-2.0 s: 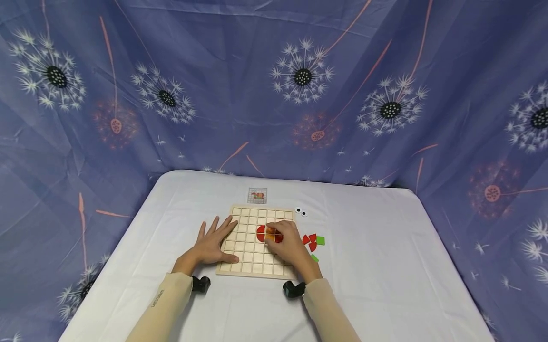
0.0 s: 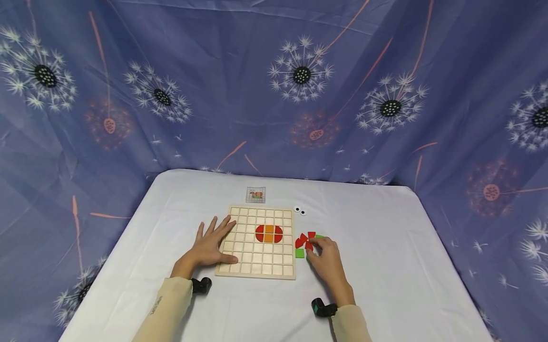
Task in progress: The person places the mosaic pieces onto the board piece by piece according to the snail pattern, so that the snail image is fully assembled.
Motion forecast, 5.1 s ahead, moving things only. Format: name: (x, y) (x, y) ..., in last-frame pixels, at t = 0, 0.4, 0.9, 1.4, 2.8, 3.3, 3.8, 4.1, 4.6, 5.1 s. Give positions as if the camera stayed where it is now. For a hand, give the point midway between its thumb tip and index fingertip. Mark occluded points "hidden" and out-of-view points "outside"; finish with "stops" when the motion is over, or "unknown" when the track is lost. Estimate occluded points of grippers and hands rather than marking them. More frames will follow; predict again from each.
red quarter-circle mosaic piece: (309, 246) (308, 245) (294, 244) (280, 248) stops
green square mosaic piece: (314, 260) (314, 260) (314, 260) (314, 260) (314, 260) (314, 260) (314, 260) (313, 260) (311, 259) (295, 253)
right hand: (309, 247) (308, 248) (292, 247) (278, 250) (289, 255) (311, 263) (315, 262) (315, 264) (312, 263) (295, 256)

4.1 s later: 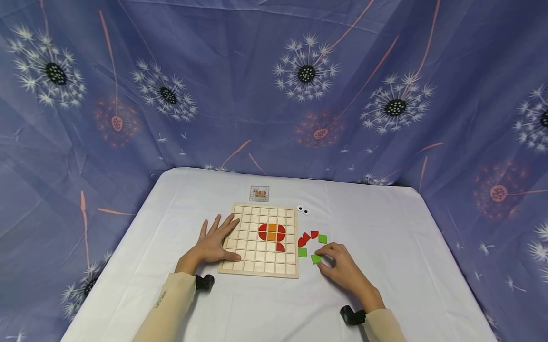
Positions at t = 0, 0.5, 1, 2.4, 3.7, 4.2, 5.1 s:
green square mosaic piece: (316, 258) (314, 257) (298, 251) (271, 247) stops
right hand: (318, 263) (315, 262) (298, 255) (270, 250) (315, 238) (324, 238) (321, 241)

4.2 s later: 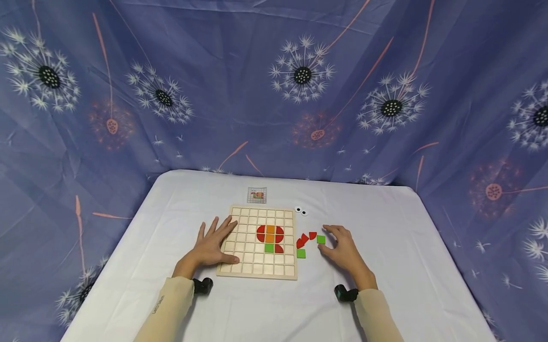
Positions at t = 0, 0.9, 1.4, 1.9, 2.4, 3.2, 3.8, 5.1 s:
green square mosaic piece: (321, 239) (319, 239) (298, 236) (268, 242) (259, 248) stops
right hand: (322, 239) (319, 242) (298, 240) (268, 246) (258, 251) (273, 242) (267, 248) (315, 240)

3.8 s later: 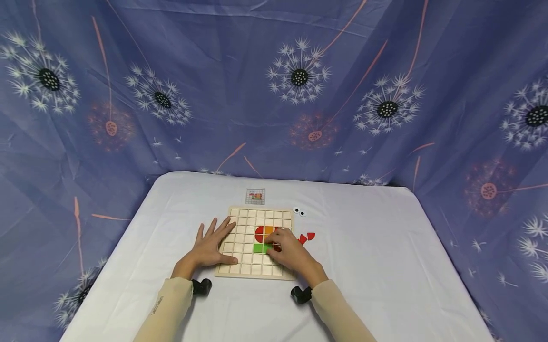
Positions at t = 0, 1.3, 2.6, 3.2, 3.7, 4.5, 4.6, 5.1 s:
red quarter-circle mosaic piece: (311, 236) (312, 239) (288, 239) (253, 246) (248, 247) stops
right hand: (266, 249) (313, 241) (288, 244) (253, 250) (248, 252) (261, 246) (268, 244) (300, 239)

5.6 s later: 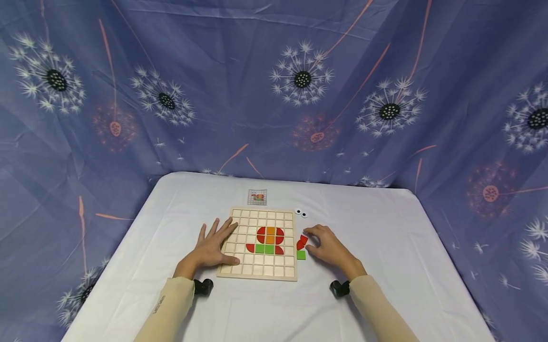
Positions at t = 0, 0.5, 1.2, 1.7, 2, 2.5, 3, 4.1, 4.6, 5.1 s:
green square mosaic piece: (301, 255) (301, 255) (301, 255) (301, 255) (303, 251) (275, 240) (254, 237) stops
right hand: (305, 242) (304, 243) (304, 253) (302, 259) (302, 256) (274, 243) (252, 240) (249, 241) (275, 235) (304, 241)

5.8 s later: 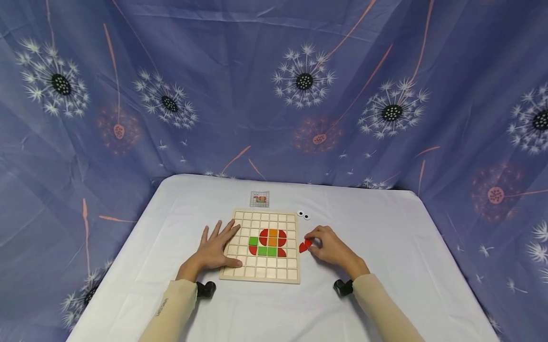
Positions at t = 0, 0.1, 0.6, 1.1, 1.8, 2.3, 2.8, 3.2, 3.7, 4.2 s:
red quarter-circle mosaic piece: (307, 243) (309, 243) (310, 245) (312, 247) (310, 245) (309, 240) (284, 231) (267, 229) (256, 231) (254, 232)
right hand: (308, 246) (309, 246) (312, 248) (312, 251) (311, 248) (308, 245) (283, 234) (264, 233) (253, 234) (251, 234)

